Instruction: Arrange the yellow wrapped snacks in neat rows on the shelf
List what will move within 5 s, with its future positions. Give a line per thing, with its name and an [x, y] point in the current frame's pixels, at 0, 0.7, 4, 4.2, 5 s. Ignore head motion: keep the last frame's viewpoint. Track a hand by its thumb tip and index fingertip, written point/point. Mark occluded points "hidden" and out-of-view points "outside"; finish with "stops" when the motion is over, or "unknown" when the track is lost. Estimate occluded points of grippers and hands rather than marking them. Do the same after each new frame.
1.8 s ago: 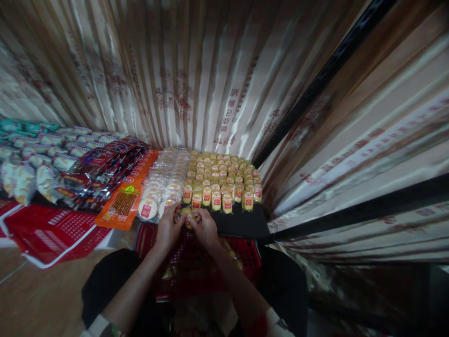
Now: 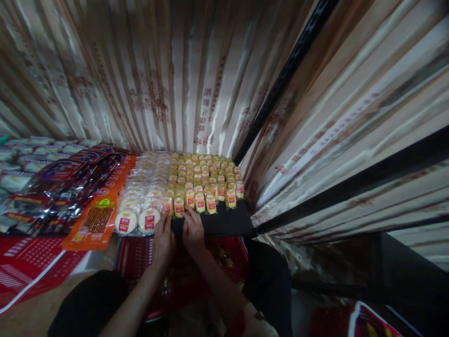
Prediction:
left hand: [169, 229]/[172, 215] [196, 228]/[202, 214] [180, 255]/[179, 248] [180, 254]/[180, 244] [180, 260]/[178, 249]
right hand: [188, 222]/[181, 212] [211, 213]/[212, 201] unknown

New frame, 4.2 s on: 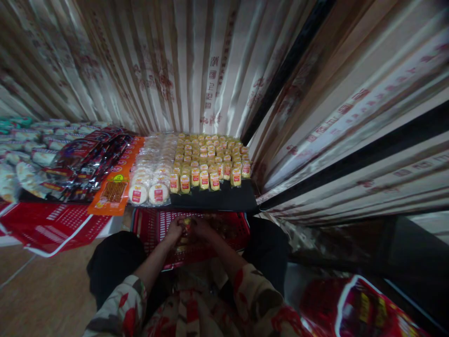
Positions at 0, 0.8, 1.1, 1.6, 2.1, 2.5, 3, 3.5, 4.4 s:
yellow wrapped snack with red label: [186, 224] [191, 224] [196, 225] [214, 215] [227, 196] [228, 183] [227, 178] [226, 179] [222, 178]
left hand: [187, 225]/[187, 217] [187, 229]/[185, 220] [190, 230]/[190, 226] [216, 225]/[210, 219] [221, 206]/[221, 200] [222, 204]/[226, 192] [217, 202]/[221, 188] [216, 201]/[223, 191] [214, 200]/[221, 192]
right hand: [191, 225]/[187, 224] [194, 226]/[195, 217] [200, 225]/[201, 215] [214, 214]/[216, 203] [229, 202]/[235, 187] [231, 188]/[235, 180] [231, 183]/[234, 176] [230, 184]/[232, 174] [227, 186]/[226, 183]

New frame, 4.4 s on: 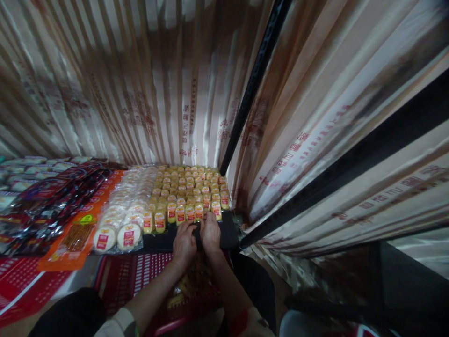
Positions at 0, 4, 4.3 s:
right hand: [204, 220]/[203, 216] [186, 265]/[186, 264] [186, 261]/[188, 261]

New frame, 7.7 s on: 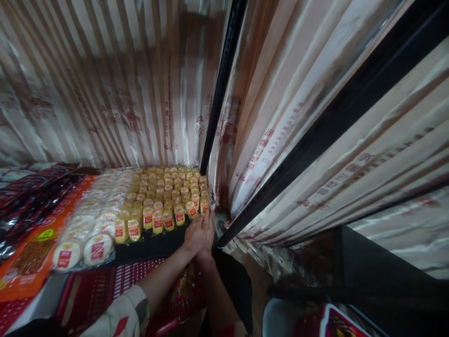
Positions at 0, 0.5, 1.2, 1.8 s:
left hand: [217, 226]/[217, 214] [194, 226]/[196, 221] [201, 224]/[202, 216] [200, 221]/[202, 212]

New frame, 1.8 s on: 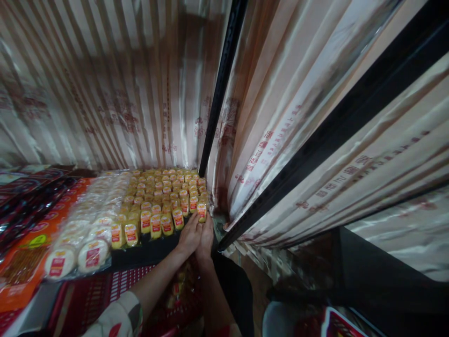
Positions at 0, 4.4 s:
left hand: [199, 224]/[201, 215] [150, 299]/[148, 288]
right hand: [202, 226]/[205, 213] [166, 278]/[161, 275]

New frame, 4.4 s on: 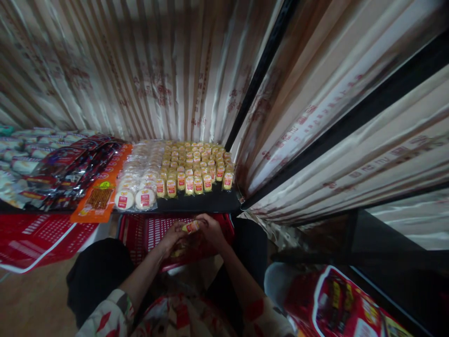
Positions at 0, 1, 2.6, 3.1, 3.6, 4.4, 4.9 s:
yellow wrapped snack with red label: [191, 227] [217, 198] [219, 181] stops
left hand: [190, 233]/[186, 227] [219, 205]/[216, 202] [229, 193]/[229, 184] [235, 196]/[233, 186] [218, 204]/[220, 201] unknown
right hand: [200, 222]/[196, 221] [221, 202]/[225, 193] [223, 196]/[221, 187] [223, 197]/[220, 188] [220, 205]/[215, 197] [181, 241]/[179, 241] unknown

